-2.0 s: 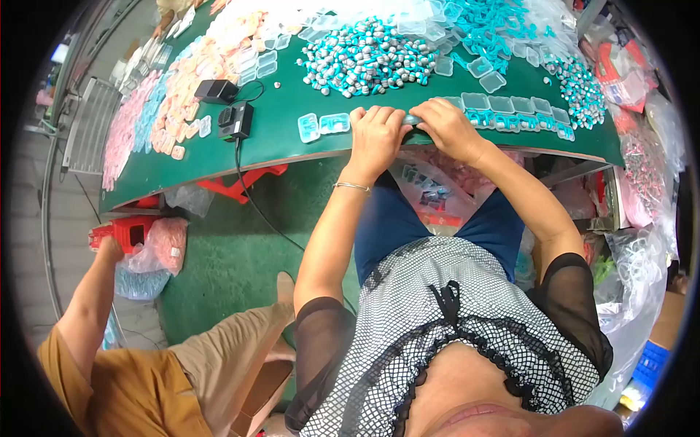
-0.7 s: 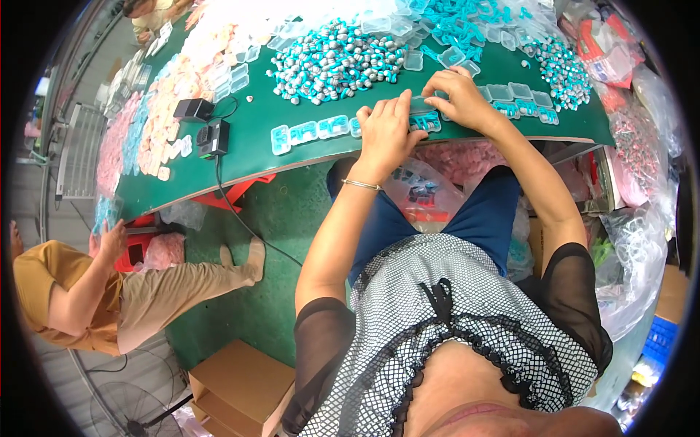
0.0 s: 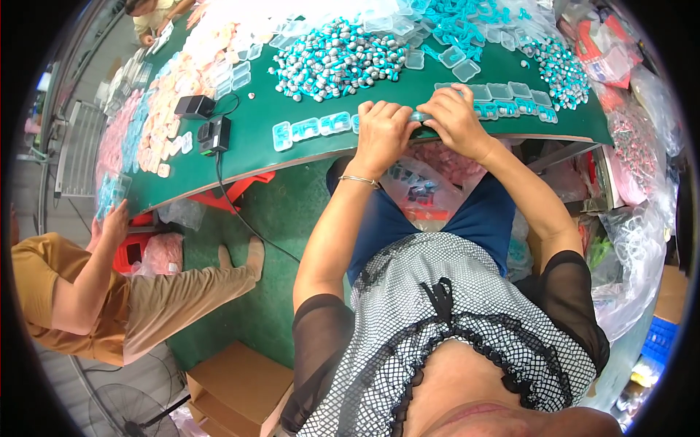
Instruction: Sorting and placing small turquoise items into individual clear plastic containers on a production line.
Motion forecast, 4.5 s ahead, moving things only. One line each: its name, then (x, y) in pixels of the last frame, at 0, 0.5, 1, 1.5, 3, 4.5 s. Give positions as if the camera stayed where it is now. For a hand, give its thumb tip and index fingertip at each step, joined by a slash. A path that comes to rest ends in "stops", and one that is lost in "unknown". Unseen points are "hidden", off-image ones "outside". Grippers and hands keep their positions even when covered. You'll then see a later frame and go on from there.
clear case with turquoise items: (420, 115) (398, 112) (390, 113) stops
clear case with turquoise items: (451, 101) (451, 101) (452, 103) (448, 110) (455, 102) (445, 114)
left hand: (415, 126)/(411, 113) (406, 129)/(402, 108) (447, 123)/(439, 101) (442, 130)/(436, 85) (454, 121)/(446, 89) (439, 130)/(434, 116)
right hand: (430, 123)/(421, 110) (464, 87)/(457, 78) (458, 94)/(455, 84) (452, 93)/(448, 89) (484, 93)/(473, 79) (459, 108)/(450, 98)

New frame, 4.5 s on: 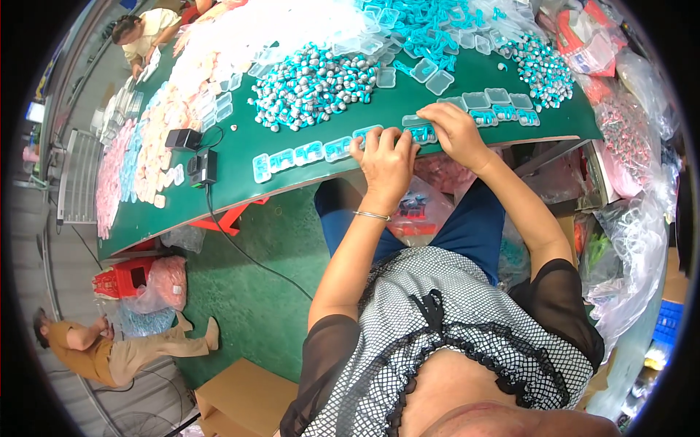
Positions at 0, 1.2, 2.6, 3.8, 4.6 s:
clear case with turquoise items: (420, 131) (418, 136) (381, 134) (390, 131) (390, 131)
clear case with turquoise items: (452, 107) (452, 107) (452, 107) (462, 118) (460, 116)
left hand: (415, 148)/(409, 134) (413, 157)/(414, 132) (440, 141)/(435, 118) (454, 137)/(449, 100) (459, 137)/(453, 104)
right hand: (434, 123)/(423, 114) (429, 152)/(425, 138) (461, 99)/(455, 93) (473, 130)/(463, 117) (470, 134)/(460, 120)

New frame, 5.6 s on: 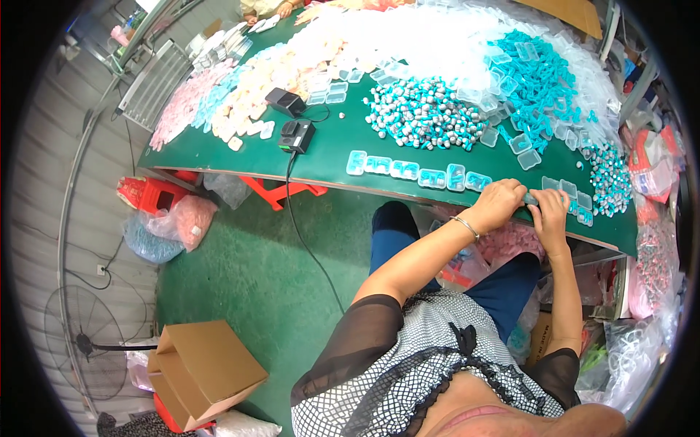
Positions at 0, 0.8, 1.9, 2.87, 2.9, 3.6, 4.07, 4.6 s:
clear case with turquoise items: (530, 198) hidden (510, 187) stops
clear case with turquoise items: (550, 186) (550, 186) (547, 202) (523, 188) stops
clear case with turquoise items: (569, 194) (569, 194) (569, 194) (563, 202) (562, 202) (556, 198) (549, 195) (545, 197)
left hand: (519, 205)/(523, 192) (532, 212)/(538, 193) (535, 205)/(540, 193) (555, 212)/(566, 177) (555, 210)/(569, 170) (552, 201)/(557, 193) stops
right hand: (533, 206)/(534, 194) (566, 189)/(566, 181) (544, 209)/(549, 199) (566, 189)/(571, 184) (567, 189)/(571, 183) (559, 205)/(565, 195) stops

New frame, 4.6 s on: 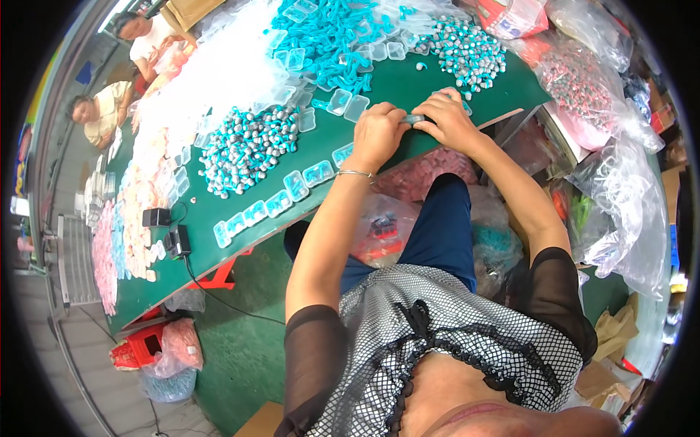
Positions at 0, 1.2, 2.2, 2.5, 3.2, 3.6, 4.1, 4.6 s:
clear case with turquoise items: (367, 140) (367, 140) (354, 150) (349, 145) (340, 153) (339, 159) hidden hidden
clear case with turquoise items: (413, 118) (384, 130) (384, 130) (384, 130) (385, 135) (404, 205) hidden hidden
clear case with turquoise items: (465, 106) (469, 98) (374, 127) (312, 155) (280, 185) (321, 214) hidden hidden
left hand: (405, 126)/(405, 116) (452, 118)/(448, 98) (363, 160)/(350, 136) (352, 159)/(337, 136) (343, 173)/(328, 145) (342, 175)/(325, 153) (343, 233)/(340, 228) (374, 225)/(367, 217)
right hand: (420, 124)/(418, 113) (461, 118)/(456, 101) (404, 123)/(392, 102) (378, 138)/(367, 117) (365, 157)/(358, 131) (383, 223)/(373, 199) (369, 230)/(374, 231) (367, 226)/(369, 226)

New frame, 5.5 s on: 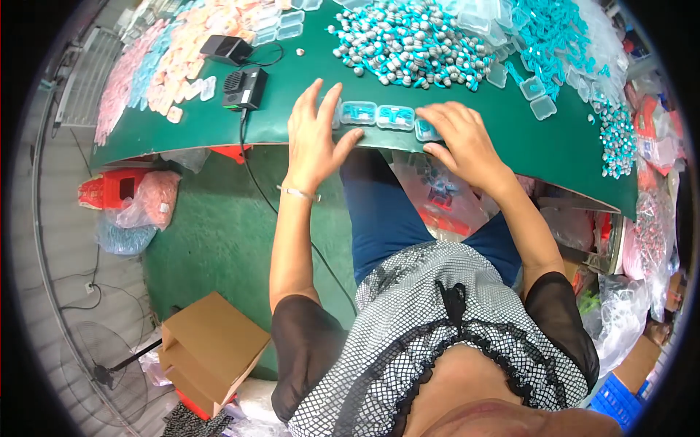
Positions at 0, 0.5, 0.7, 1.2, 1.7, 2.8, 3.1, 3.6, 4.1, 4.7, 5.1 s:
clear case with turquoise items: (358, 113) (364, 118) (378, 149) hidden hidden hidden hidden hidden hidden hidden hidden
clear case with turquoise items: (395, 117) (374, 116) (392, 144) hidden hidden hidden hidden hidden hidden hidden hidden
clear case with turquoise items: (428, 129) (396, 119) (415, 145) hidden hidden hidden hidden hidden hidden hidden hidden
empty clear hinged case: (538, 97) (538, 97) (538, 97) (538, 97) (538, 97) (494, 133) (486, 133) (477, 124) (466, 118) (457, 118) (457, 116)
empty clear hinged case: (498, 74) (498, 74) (498, 74) (498, 74) (498, 74) (498, 74) (497, 74) (497, 65) (527, 125) (511, 134) (484, 134)
left hand: (356, 126)/(338, 86) (379, 128)/(376, 90) (393, 156)/(387, 121) (415, 179)/(419, 172) (422, 195)/(417, 189) (485, 157)/(485, 150) (473, 161)/(475, 151) (477, 154)/(474, 149) (475, 148)/(469, 140) (461, 149)/(454, 138) (462, 150)/(454, 141)
right hand: (433, 143)/(426, 114) (397, 130)/(392, 102) (410, 159)/(412, 128) (418, 182)/(416, 182) (420, 200)/(421, 190) (512, 101)/(507, 91) (502, 88)/(500, 80) (504, 64)/(498, 53) (545, 140)/(539, 131) (499, 140)/(516, 144) (495, 152)/(500, 150)

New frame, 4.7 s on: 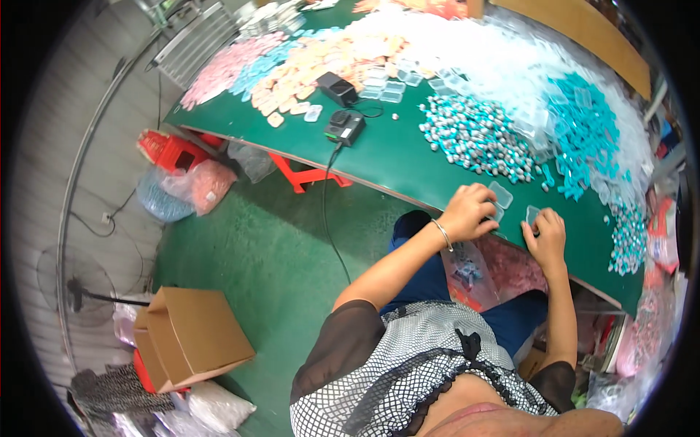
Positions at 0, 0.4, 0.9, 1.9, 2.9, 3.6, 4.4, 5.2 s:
empty clear hinged case: (497, 202) (496, 200) (495, 197) (494, 197) (483, 196) (472, 188) (459, 192) (450, 184)
empty clear hinged case: (534, 219) (513, 214) (508, 214) (512, 217) (508, 212) (504, 204) (491, 195) (486, 189)
empty clear hinged case: hidden hidden hidden hidden (550, 126) (521, 212) (513, 212) (503, 206)
empty clear hinged case: hidden hidden hidden hidden hidden hidden (527, 125) (531, 220)
left hand: (493, 226)/(490, 216) (494, 227)/(489, 219) (494, 228)/(495, 215) (503, 237)/(503, 220) (495, 232)/(496, 216) (500, 228)/(501, 210) (503, 231)/(512, 213) (490, 226)/(502, 205)
right hand: (525, 225)/(538, 231) (519, 234)/(524, 233) (515, 235)/(515, 228) (551, 181)/(552, 168) (553, 126)/(550, 114) (529, 232)/(527, 224) (528, 132)/(532, 116) (549, 208)/(545, 199)

